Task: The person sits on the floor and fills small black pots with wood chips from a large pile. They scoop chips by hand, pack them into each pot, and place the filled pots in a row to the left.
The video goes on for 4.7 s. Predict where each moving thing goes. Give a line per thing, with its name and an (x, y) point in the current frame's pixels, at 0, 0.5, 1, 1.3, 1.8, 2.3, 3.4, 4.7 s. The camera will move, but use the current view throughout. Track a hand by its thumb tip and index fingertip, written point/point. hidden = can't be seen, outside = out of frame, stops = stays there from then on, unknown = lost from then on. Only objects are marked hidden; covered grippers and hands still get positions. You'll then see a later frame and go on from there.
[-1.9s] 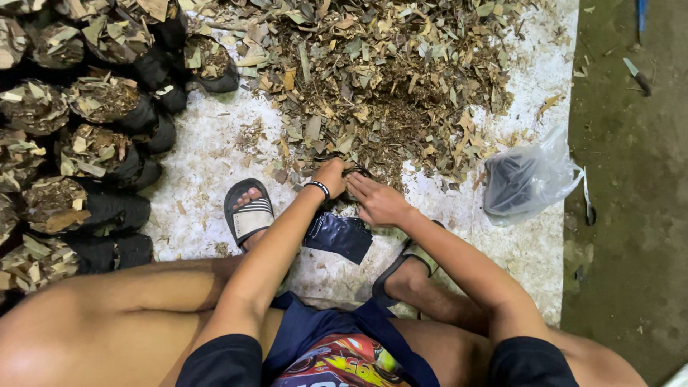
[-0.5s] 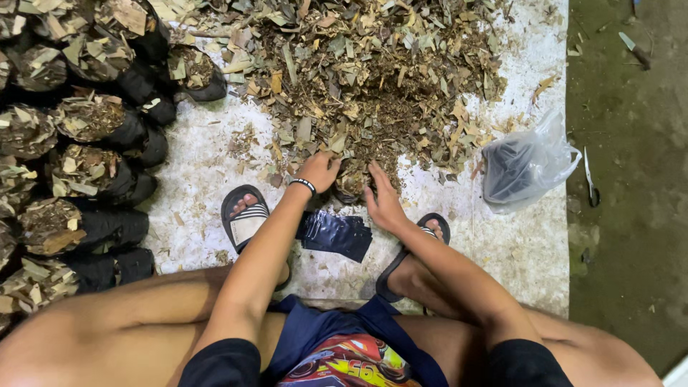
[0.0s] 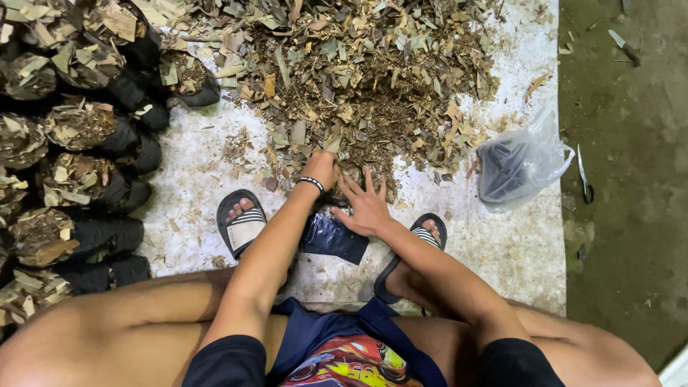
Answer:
left hand: (336, 167)/(335, 162) (337, 162)/(336, 157) (318, 141)/(316, 136) (337, 180)/(334, 176) (330, 172)/(335, 167) (331, 180)/(340, 164) (328, 171)/(337, 160) (336, 179)/(332, 170)
right hand: (333, 210)/(340, 176) (345, 205)/(344, 179) (375, 167)/(380, 132) (363, 175)/(345, 138) (374, 174)/(357, 159) (360, 169)/(356, 149) (345, 213)/(339, 181) (343, 210)/(338, 183)

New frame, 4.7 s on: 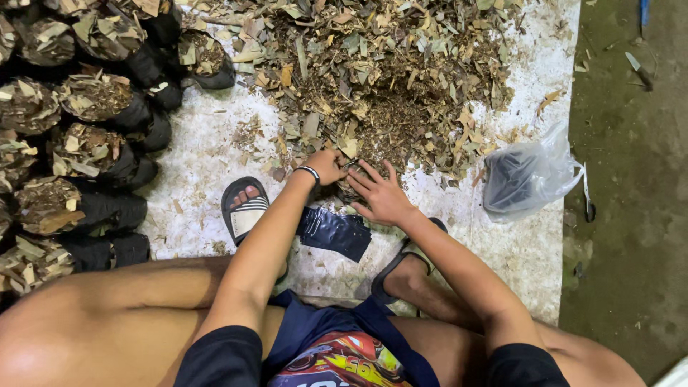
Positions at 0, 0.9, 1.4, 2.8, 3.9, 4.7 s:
left hand: (346, 174)/(342, 165) (350, 157)/(350, 156) (343, 173)/(340, 166) (340, 174)/(338, 173) (349, 164)/(350, 154) (352, 153)/(348, 145)
right hand: (353, 206)/(350, 178) (355, 213)/(352, 182) (351, 211)/(352, 180) (356, 209)/(347, 183) (387, 181)/(381, 176) (356, 196)/(371, 166)

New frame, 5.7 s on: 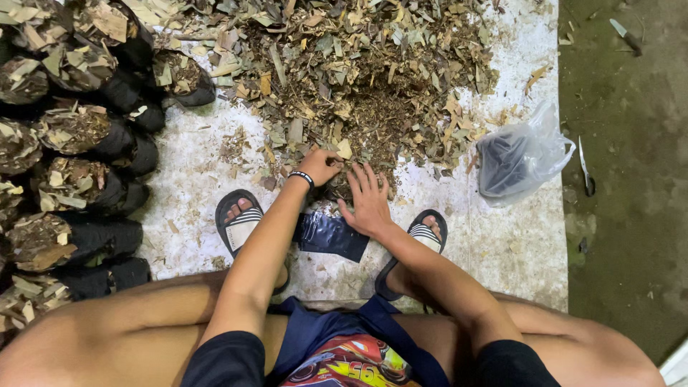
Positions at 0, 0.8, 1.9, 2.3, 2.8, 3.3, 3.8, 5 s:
left hand: (338, 168)/(338, 159) (346, 164)/(348, 159) (310, 162)/(312, 160) (322, 176)/(318, 174) (327, 178)/(324, 178) (332, 168)/(323, 162) (333, 174)/(320, 173) (336, 173)/(334, 169)
right hand: (339, 201)/(349, 171) (333, 211)/(347, 173) (348, 189)/(346, 172) (338, 207)/(325, 178) (340, 214)/(332, 182) (356, 196)/(349, 176) (360, 183)/(363, 162) (347, 188)/(346, 164)

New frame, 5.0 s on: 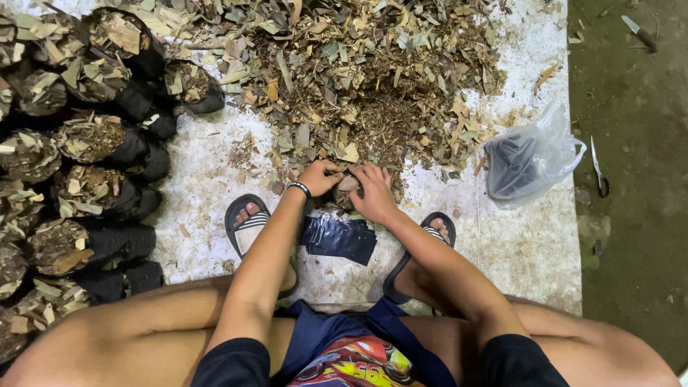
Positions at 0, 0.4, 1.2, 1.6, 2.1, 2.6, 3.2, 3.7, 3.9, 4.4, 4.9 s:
left hand: (342, 175)/(340, 172) (339, 174)/(338, 172) (340, 175)/(342, 172) (340, 167)/(339, 167) (330, 187)/(326, 188) (334, 187)/(329, 188) (335, 168)/(331, 161) (343, 179)/(330, 180) (347, 174)/(339, 162) (352, 169)/(352, 164) (352, 169)/(354, 167)
right hand: (352, 190)/(350, 166) (355, 198)/(350, 176) (331, 217)/(346, 178) (336, 206)/(343, 179) (349, 206)/(336, 182) (337, 214)/(341, 185) (362, 188)/(364, 173) (366, 184)/(369, 167) (365, 194)/(370, 171) (356, 200)/(356, 177) (338, 206)/(348, 178)

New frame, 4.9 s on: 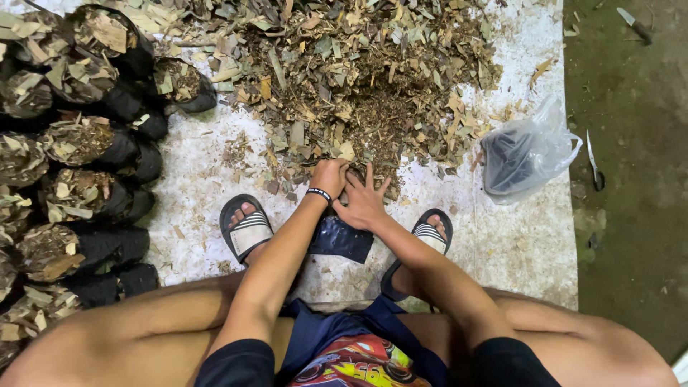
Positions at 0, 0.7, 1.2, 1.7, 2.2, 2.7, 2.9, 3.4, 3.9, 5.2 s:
left hand: (346, 166)/(348, 164) (346, 166)/(346, 162) (340, 163)/(338, 155) (340, 162)/(341, 154) (344, 165)/(344, 162) (342, 168)/(344, 167) (344, 166)/(344, 164) (342, 167)/(340, 165) (342, 166)/(339, 157) (342, 167)/(342, 165)
right hand: (333, 204)/(343, 175) (361, 202)/(371, 182) (356, 191)/(355, 169) (347, 189)/(346, 165) (346, 194)/(350, 170) (336, 202)/(348, 175) (340, 195)/(347, 177) (347, 175)/(348, 174) (377, 172)/(375, 173) (341, 192)/(346, 173)

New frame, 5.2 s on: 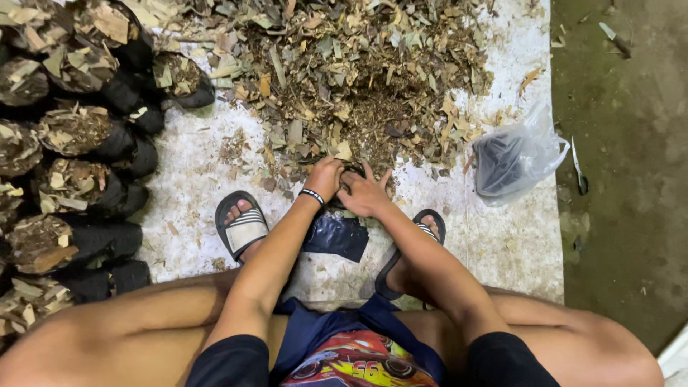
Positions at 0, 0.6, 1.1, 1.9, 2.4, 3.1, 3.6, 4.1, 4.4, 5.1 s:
left hand: (341, 169)/(341, 167) (339, 175)/(331, 172) (351, 168)/(351, 163) (348, 166)/(349, 164) (347, 166)/(345, 165) (341, 182)/(340, 173) (343, 178)/(344, 172) (339, 174)/(337, 176) (339, 173)/(336, 172) (333, 187)/(327, 184)
right hand: (341, 194)/(345, 175) (363, 178)/(366, 162) (362, 194)/(363, 174) (340, 200)/(352, 173) (376, 171)/(370, 164) (375, 144)/(388, 122) (390, 140)/(407, 117) (374, 153)/(359, 134) (380, 149)/(384, 135) (362, 203)/(350, 172)

